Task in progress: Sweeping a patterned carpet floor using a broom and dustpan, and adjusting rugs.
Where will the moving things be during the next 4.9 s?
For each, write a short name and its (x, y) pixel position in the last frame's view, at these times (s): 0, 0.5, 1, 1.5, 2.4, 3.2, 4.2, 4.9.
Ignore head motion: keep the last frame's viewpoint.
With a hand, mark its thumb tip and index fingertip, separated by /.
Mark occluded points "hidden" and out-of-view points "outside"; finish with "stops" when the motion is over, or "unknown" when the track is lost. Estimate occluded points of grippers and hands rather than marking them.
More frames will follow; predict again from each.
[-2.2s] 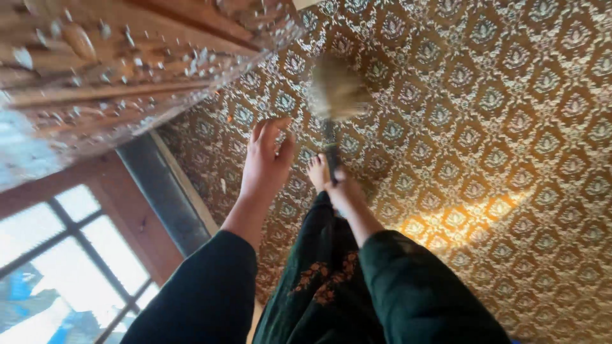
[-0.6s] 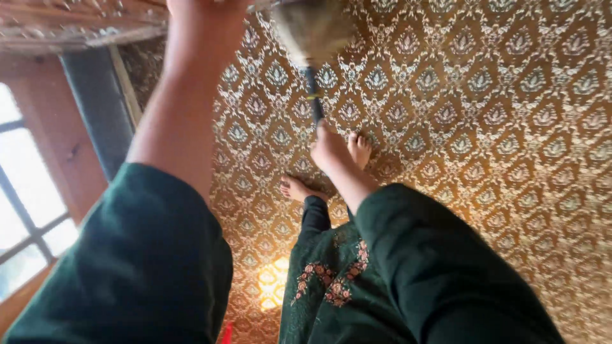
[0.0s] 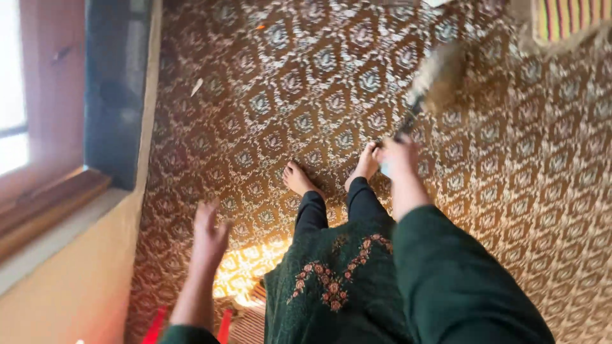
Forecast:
straw hand broom with black handle: (418, 103) (368, 102) (272, 91) (292, 122) (209, 135) (215, 127) (274, 164) (156, 180)
left hand: (230, 218)/(220, 202) (247, 253)/(240, 236) (257, 254)/(251, 239) (259, 257)/(252, 241) (271, 250)/(262, 238) (281, 245)/(273, 236) (275, 266)/(268, 256) (265, 275)/(259, 265)
right hand: (382, 139)/(391, 138) (366, 183)/(380, 162) (295, 155)/(297, 140) (298, 155)/(301, 157) (278, 190)/(272, 177) (293, 160)/(288, 145) (333, 178)/(326, 159) (210, 189)/(209, 181)

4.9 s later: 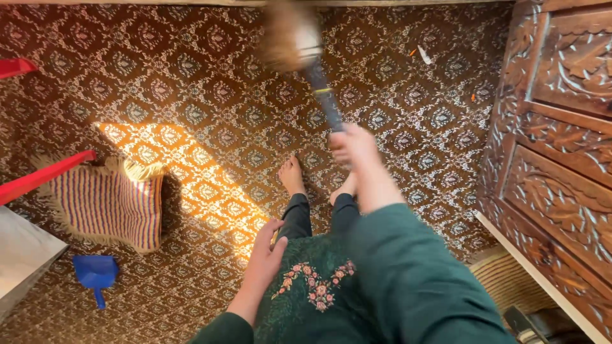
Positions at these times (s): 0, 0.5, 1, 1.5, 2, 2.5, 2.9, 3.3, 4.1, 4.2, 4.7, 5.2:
straw hand broom with black handle: (312, 69) (298, 105) (407, 103) (434, 112) (291, 12) (510, 61) (500, 157) (353, 268) outside outside outside outside
carved wooden door: (557, 158) (557, 158) (557, 158) (557, 158) (557, 158) (557, 158) (557, 158) (557, 158) (557, 158) (557, 158) outside outside
left hand: (284, 238)/(281, 222) (296, 239)/(293, 222) (296, 236)/(293, 219) (292, 235)/(288, 219) (290, 236)/(287, 220) (309, 243)/(307, 226) (316, 263)/(313, 243) (380, 326)/(384, 325) outside outside outside outside
right hand: (333, 140)/(334, 131) (326, 183)/(325, 174) (400, 189)/(398, 185) (421, 190)/(421, 175) (319, 95)/(319, 87) (503, 132)/(496, 130) (486, 235)/(479, 241) outside outside outside outside outside

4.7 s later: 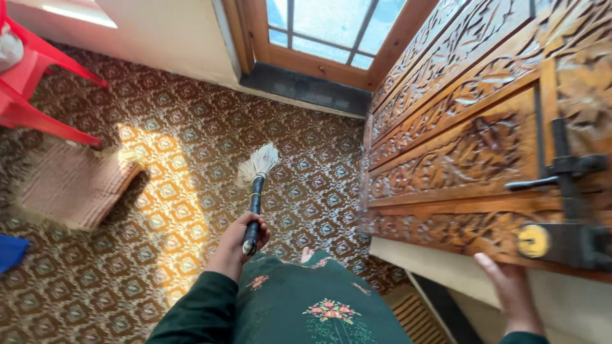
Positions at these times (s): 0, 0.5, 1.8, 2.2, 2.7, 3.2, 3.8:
straw hand broom with black handle: (257, 186) (261, 192) (159, 108) (189, 79) (194, 68) (183, 88) (109, 143)
carved wooden door: (492, 153) (463, 117) outside outside outside (334, 53) (334, 53)
left hand: (257, 215)/(259, 218) (263, 204)/(264, 209) (175, 123)/(177, 125) (199, 98)/(203, 100) (206, 86)/(209, 89) (200, 102)/(204, 105) (134, 148)/(147, 149)
right hand: (479, 256)/(492, 234) (373, 228)/(377, 218) outside outside outside unknown

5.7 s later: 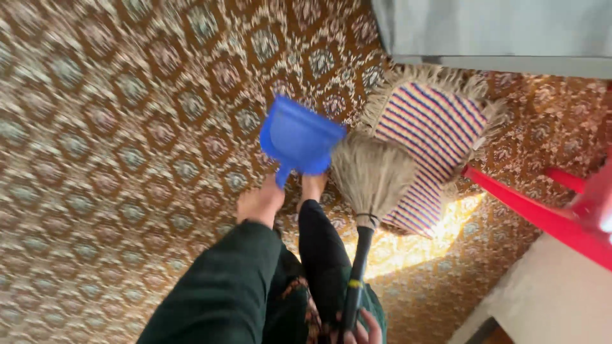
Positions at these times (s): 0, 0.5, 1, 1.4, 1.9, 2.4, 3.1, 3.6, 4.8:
straw hand broom with black handle: (364, 232) (360, 294) outside outside outside outside (356, 343) outside outside
blue plastic dustpan: (299, 140) (230, 169) (350, 197) outside outside (455, 340) (422, 318) (423, 326) (423, 327)
left hand: (278, 187)/(274, 182) (150, 195)/(155, 178) (262, 173)/(274, 156) (359, 313)/(377, 301) (445, 317)/(454, 311) (470, 320)/(473, 317) (435, 311)/(440, 310) (437, 317)/(441, 316) (436, 318)/(439, 316)
right hand: (347, 330)/(363, 312) (338, 331)/(335, 318) outside outside outside unknown

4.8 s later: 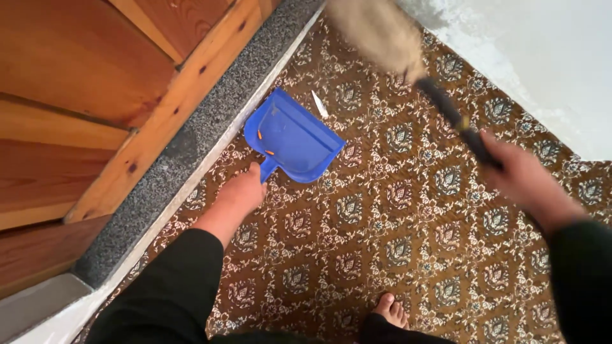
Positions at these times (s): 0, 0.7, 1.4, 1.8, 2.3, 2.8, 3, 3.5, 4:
straw hand broom with black handle: (426, 84) (404, 108) (405, 108) (382, 102) (379, 150) (393, 161) (373, 197) (367, 217) (358, 197)
blue plastic dustpan: (293, 140) (291, 142) (294, 147) (294, 139) (295, 139) (295, 140) (286, 151) (267, 166) (271, 164)
left hand: (264, 185)/(254, 175) (264, 188)/(254, 175) (260, 186)/(254, 174) (261, 184)/(256, 172) (262, 182)/(258, 172) (262, 183)/(260, 174) (258, 187)/(256, 179) (245, 210)/(236, 190) (248, 209)/(239, 193)
right hand: (479, 174)/(471, 139) (485, 176)/(468, 138) (513, 172)/(490, 134) (454, 169)/(439, 147) (413, 232)/(413, 201) (432, 248)/(436, 212) (444, 289)/(442, 245) (439, 299)/(436, 259) (422, 273)/(419, 243)

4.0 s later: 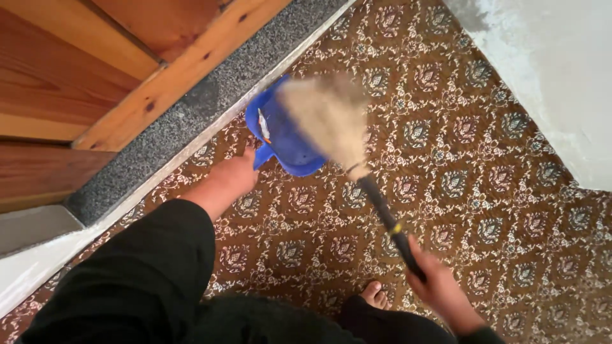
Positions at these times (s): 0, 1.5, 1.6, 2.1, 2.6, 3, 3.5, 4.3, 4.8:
straw hand broom with black handle: (365, 182) (433, 109) (488, 53) (404, 84) (418, 103) (411, 129) (397, 144) (373, 148) (400, 148)
blue plastic dustpan: (285, 132) (292, 129) (292, 129) (292, 128) (293, 128) (293, 128) (273, 148) stops
left hand: (255, 172)/(247, 156) (254, 172)/(245, 160) (253, 172)/(246, 159) (255, 172)/(246, 158) (256, 171)/(248, 159) (252, 168)/(250, 159) (237, 195)/(229, 183) stops
right hand: (415, 263)/(416, 235) (451, 215)/(461, 184) (466, 168)/(490, 134) (420, 169)/(431, 133) (431, 188)/(436, 161) (448, 230)/(451, 190) (450, 251)/(450, 212) (418, 225)/(416, 208) (425, 240)/(433, 205)

